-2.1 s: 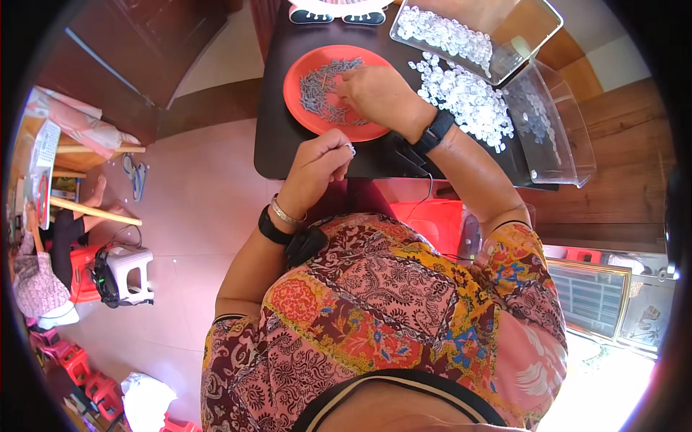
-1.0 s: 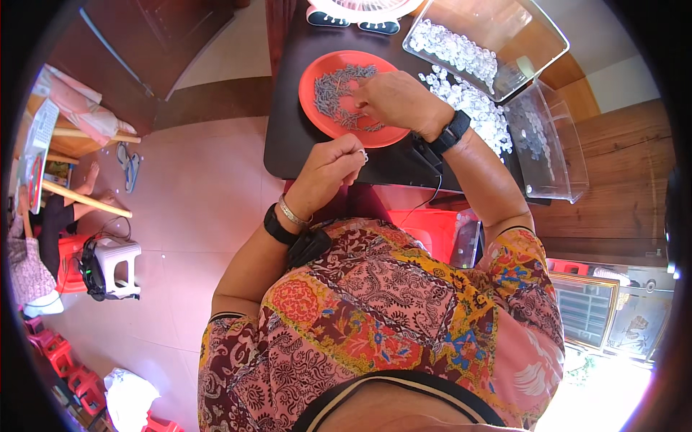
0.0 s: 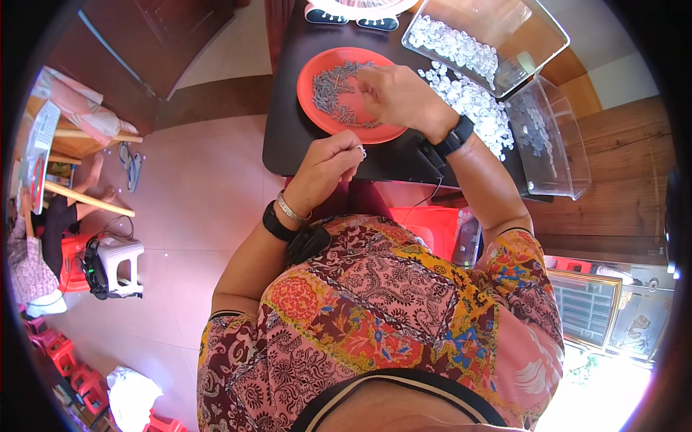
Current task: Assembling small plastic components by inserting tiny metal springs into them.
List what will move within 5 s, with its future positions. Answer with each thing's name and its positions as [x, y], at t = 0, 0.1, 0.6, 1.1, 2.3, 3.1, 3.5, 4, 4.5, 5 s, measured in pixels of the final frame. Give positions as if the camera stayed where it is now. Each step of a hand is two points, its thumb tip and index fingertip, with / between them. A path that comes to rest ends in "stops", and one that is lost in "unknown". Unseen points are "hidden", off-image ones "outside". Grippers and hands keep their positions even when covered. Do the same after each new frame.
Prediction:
white plastic two-hole shell: [361, 151] [361, 151] [360, 152] [365, 158] [366, 163] [366, 164] [366, 164] [365, 159] stops
right hand: [367, 96]/[365, 90] [376, 99]/[375, 93] [379, 101]/[383, 100] [381, 167]/[381, 163] [378, 163]/[375, 162] stops

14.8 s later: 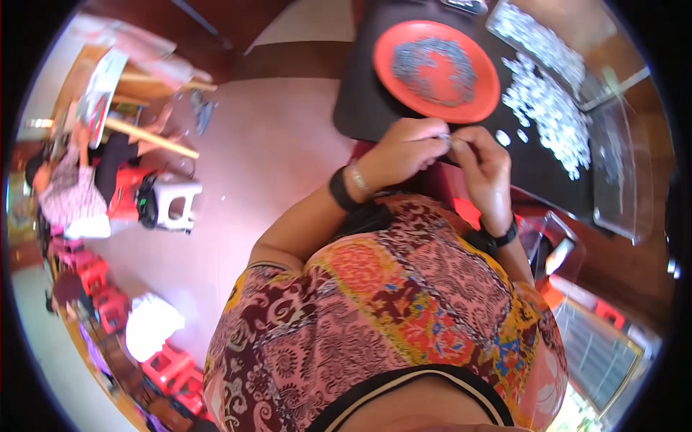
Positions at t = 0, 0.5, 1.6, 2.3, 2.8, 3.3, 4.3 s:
white plastic two-hole shell: [503, 137] [503, 137] [503, 137] [503, 137] [503, 137] [506, 129] [469, 138]
right hand: [454, 144]/[452, 143] [458, 143]/[458, 143] [472, 128]/[473, 124] [513, 94]/[517, 89] [521, 105]/[523, 95] [503, 131]/[507, 122] [467, 142]/[462, 128]

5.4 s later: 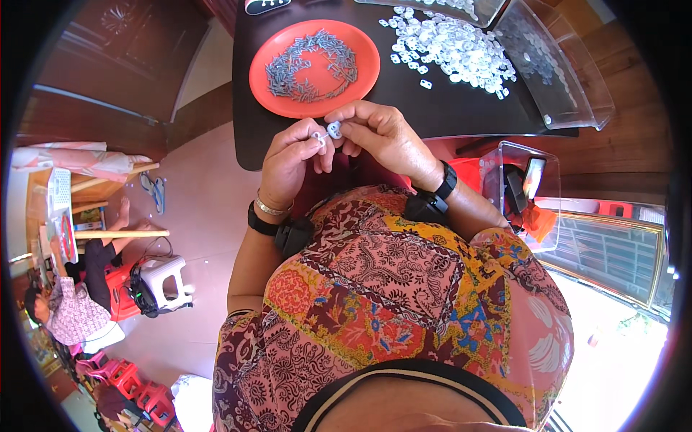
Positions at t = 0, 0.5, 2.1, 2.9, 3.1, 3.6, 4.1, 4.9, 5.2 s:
white plastic two-hole shell: [318, 138] [315, 139] [289, 142] [291, 139] [296, 139] [339, 121] [367, 95] [411, 26] [413, 40]
tiny grey metal spring: [323, 135] [320, 136] hidden hidden hidden [345, 117] [375, 92] hidden hidden
white plastic two-hole shell: [334, 130] [341, 131] [421, 70] hidden hidden hidden hidden hidden hidden
white plastic two-hole shell: [426, 83] [426, 83] [426, 83] [426, 83] [420, 82] [405, 81] [406, 89] [409, 71] [409, 71]
left hand: [314, 139]/[322, 150] [310, 140]/[317, 151] [287, 142]/[290, 153] [291, 141]/[293, 151] [293, 138]/[297, 147] [336, 123]/[340, 137] [365, 97]/[369, 112] [407, 25]/[410, 37] [410, 39]/[412, 50]
right hand: [343, 128]/[330, 123] [351, 127]/[334, 122] [427, 74]/[416, 64] [439, 67]/[433, 59] [410, 82]/[410, 74] [394, 90]/[387, 79] [396, 90]/[392, 80] [428, 53]/[429, 47] [430, 53]/[432, 50]

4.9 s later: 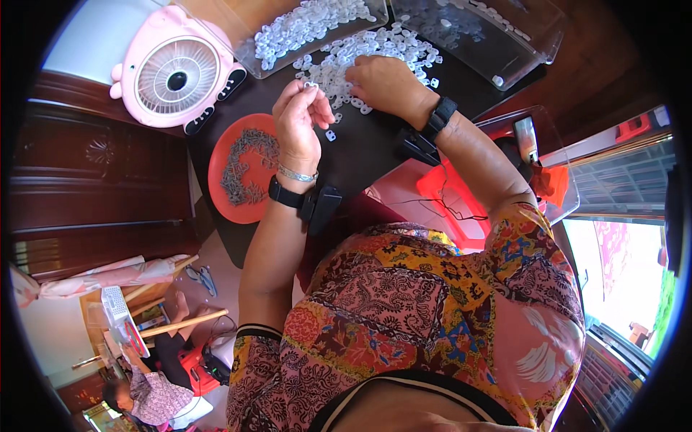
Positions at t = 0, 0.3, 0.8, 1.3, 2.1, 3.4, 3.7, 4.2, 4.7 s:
white plastic two-hole shell: [311, 85] [321, 97] [285, 107] [271, 112] [273, 112] [279, 115] stops
tiny grey metal spring: hidden hidden [286, 100] [270, 105] [275, 107] [279, 109] [277, 112] hidden hidden
left hand: [308, 88]/[317, 96] [317, 99]/[326, 107] [284, 110]/[296, 115] [264, 114]/[282, 116] [267, 117]/[286, 116] [275, 118]/[286, 122] [274, 119]/[286, 123] [268, 119]/[284, 121] [265, 118]/[282, 114]
right hand: [355, 88]/[354, 80] [357, 87]/[357, 81] [311, 75]/[302, 69] [290, 106]/[275, 103] [288, 104]/[273, 102] [284, 97]/[274, 96] [285, 108]/[274, 103] [287, 116]/[274, 106] [291, 124]/[276, 106]

